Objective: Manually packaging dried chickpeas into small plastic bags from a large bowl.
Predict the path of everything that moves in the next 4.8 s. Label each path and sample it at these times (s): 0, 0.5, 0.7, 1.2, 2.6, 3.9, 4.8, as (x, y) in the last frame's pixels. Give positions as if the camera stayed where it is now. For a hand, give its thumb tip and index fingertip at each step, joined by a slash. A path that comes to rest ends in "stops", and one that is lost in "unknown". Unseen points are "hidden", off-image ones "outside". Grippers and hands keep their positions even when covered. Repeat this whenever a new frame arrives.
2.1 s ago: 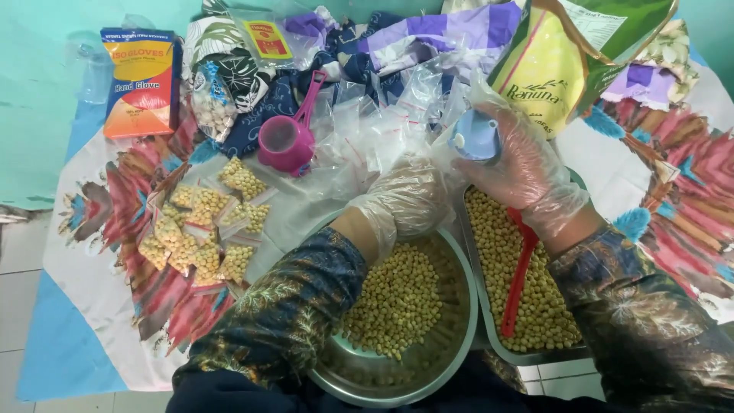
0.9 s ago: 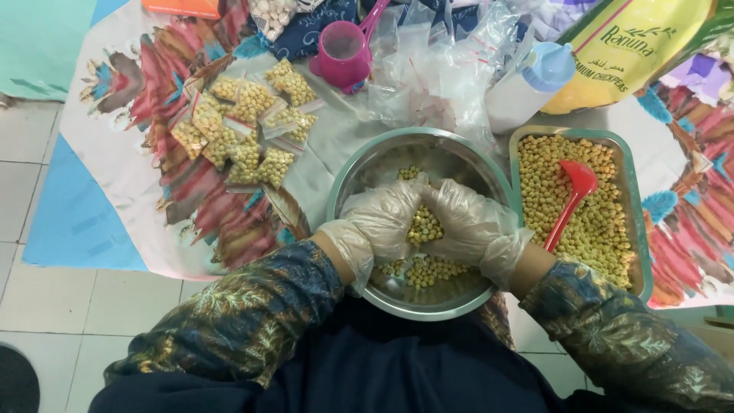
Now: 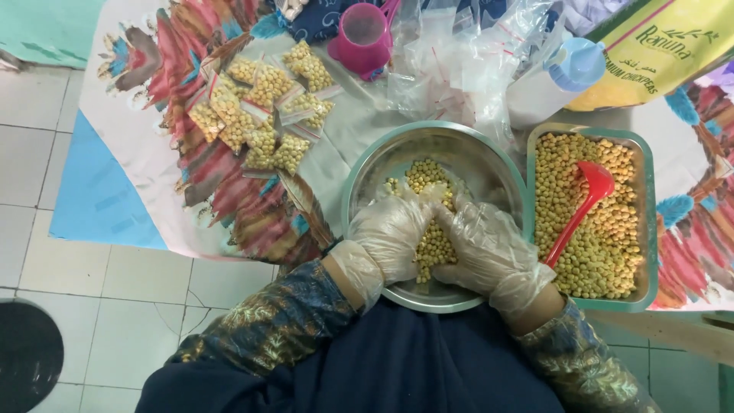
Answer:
loose batch of dried chickpeas: (432, 232) (444, 238) (441, 238) (436, 240) (436, 241) (431, 247) (417, 248)
left hand: (429, 266)/(425, 190) (448, 234)/(454, 213) (427, 242)/(433, 178) (417, 253)/(436, 184) (436, 256)/(461, 198) (418, 243)/(440, 193) (411, 281)/(424, 212)
right hand: (435, 280)/(429, 203) (442, 260)/(432, 200) (442, 253)/(429, 184) (423, 244)/(415, 184) (444, 255)/(440, 194) (448, 246)/(434, 178) (450, 282)/(438, 216)

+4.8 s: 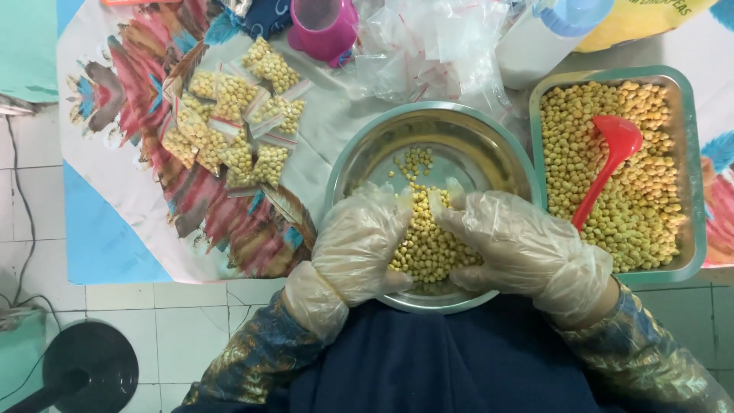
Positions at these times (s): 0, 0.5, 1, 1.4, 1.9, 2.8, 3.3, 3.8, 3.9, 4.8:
loose batch of dried chickpeas: (428, 235) (427, 232) (433, 235) (429, 213) (428, 222) (426, 233) (432, 224) (438, 231) (437, 230) (429, 236)
left hand: (413, 282)/(419, 205) (423, 270)/(411, 213) (417, 273)/(414, 233) (418, 285)/(395, 267) (431, 241)/(414, 152) (408, 283)/(405, 189) (438, 269)/(411, 210) (429, 240)/(437, 166) (430, 233)/(427, 151) (416, 282)/(421, 199)
right hand: (455, 280)/(435, 208) (450, 272)/(432, 208) (460, 267)/(435, 234) (444, 283)/(440, 279) (431, 253)/(415, 153) (460, 285)/(441, 208) (459, 261)/(438, 198) (453, 244)/(434, 162) (444, 243)/(428, 155) (457, 285)/(437, 209)

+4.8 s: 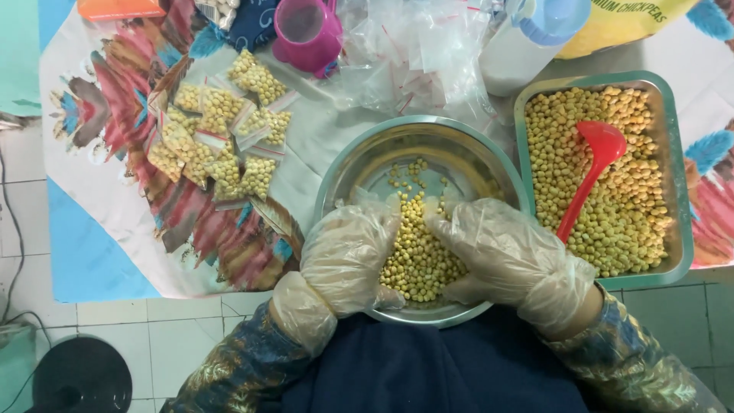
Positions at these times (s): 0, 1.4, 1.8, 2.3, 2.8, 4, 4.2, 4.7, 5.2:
loose batch of dried chickpeas: (417, 247) (417, 226) (417, 210) (418, 220) (426, 230) (418, 241) (417, 237) (425, 238) (421, 227)
left hand: (405, 293)/(408, 210) (412, 302)/(381, 293) (408, 288)/(396, 260) (414, 268)/(405, 178) (413, 250)/(420, 207) (389, 277)/(392, 215) (397, 293)/(387, 202) (405, 257)/(409, 181) (423, 241)/(403, 158)
right hand: (448, 294)/(425, 219) (445, 301)/(452, 305) (440, 277)/(419, 249) (433, 259)/(424, 170) (448, 241)/(408, 177) (451, 290)/(423, 209) (453, 284)/(429, 201) (439, 248)/(428, 195) (418, 245)/(429, 157)

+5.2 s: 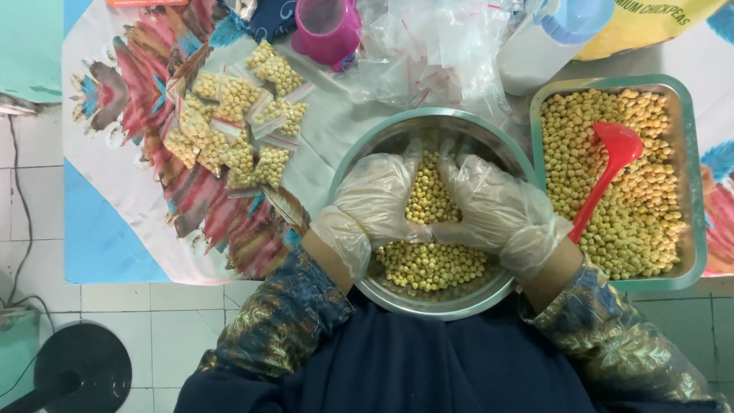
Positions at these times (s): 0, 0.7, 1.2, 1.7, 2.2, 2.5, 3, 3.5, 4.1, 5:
loose batch of dried chickpeas: (431, 224) (425, 235) (430, 218) (428, 225) (434, 235) (429, 230) (432, 247) (429, 243) (439, 240) (431, 210)
left hand: (434, 237)/(416, 155) (413, 304)/(396, 283) (417, 271)/(406, 251) (412, 270)/(412, 212) (431, 237)/(419, 194) (426, 240)/(411, 168) (420, 245)/(412, 218) (419, 295)/(410, 190) (423, 268)/(432, 209) (414, 276)/(412, 239)
right hand: (428, 242)/(441, 156) (490, 300)/(465, 274) (451, 275)/(447, 249) (464, 280)/(435, 202) (443, 240)/(419, 159) (432, 238)/(418, 159) (440, 239)/(428, 203) (464, 279)/(434, 196) (462, 252)/(440, 195) (453, 284)/(445, 242)

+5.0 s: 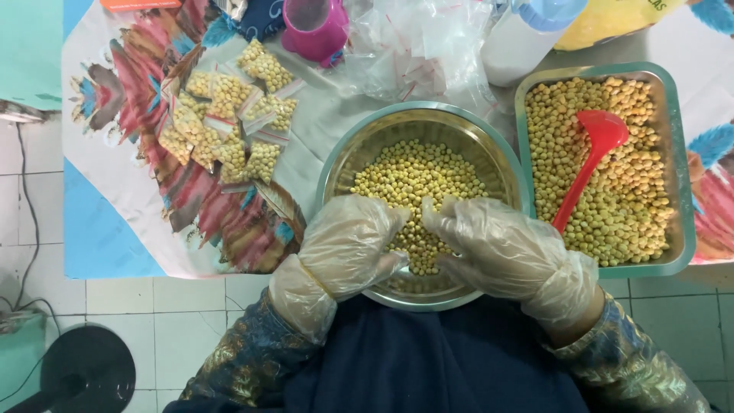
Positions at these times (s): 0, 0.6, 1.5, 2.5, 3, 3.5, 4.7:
loose batch of dried chickpeas: (417, 197) (418, 211) (418, 226) (413, 205) (410, 207) (421, 217) (414, 242)
left hand: (402, 262)/(400, 227) (398, 239)/(397, 181) (404, 216)/(399, 159) (413, 287)/(392, 273) (385, 200)/(382, 175) (410, 246)/(415, 156) (411, 228)/(395, 224)
right hand: (442, 270)/(433, 229) (442, 248)/(424, 170) (421, 217)/(409, 156) (436, 277)/(438, 275) (449, 233)/(427, 157) (428, 236)/(408, 175) (419, 246)/(418, 221)

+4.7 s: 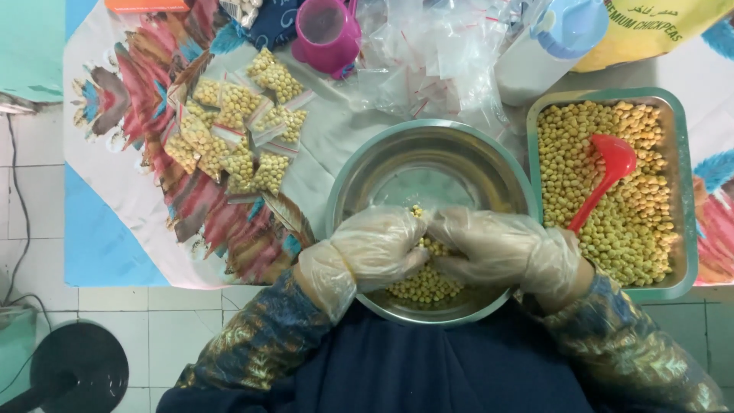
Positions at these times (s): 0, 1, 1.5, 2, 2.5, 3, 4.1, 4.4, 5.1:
loose batch of dried chickpeas: (427, 264) (427, 225) (426, 225) (425, 230) (431, 247) (427, 240) (427, 243) (428, 241) (427, 220)
left hand: (427, 251)/(408, 245) (431, 299)/(417, 270) (418, 268)/(408, 219) (419, 253)/(406, 164) (435, 270)/(457, 205) (431, 215)/(410, 169) (413, 285)/(408, 284) (379, 269)/(387, 262) (413, 290)/(406, 269)
right hand: (431, 268)/(431, 241) (442, 292)/(435, 276) (452, 274)/(463, 264) (450, 253)/(437, 170) (452, 256)/(422, 211) (428, 199)/(428, 151) (485, 309)/(460, 268) (467, 320)/(444, 293) (465, 275)/(465, 271)

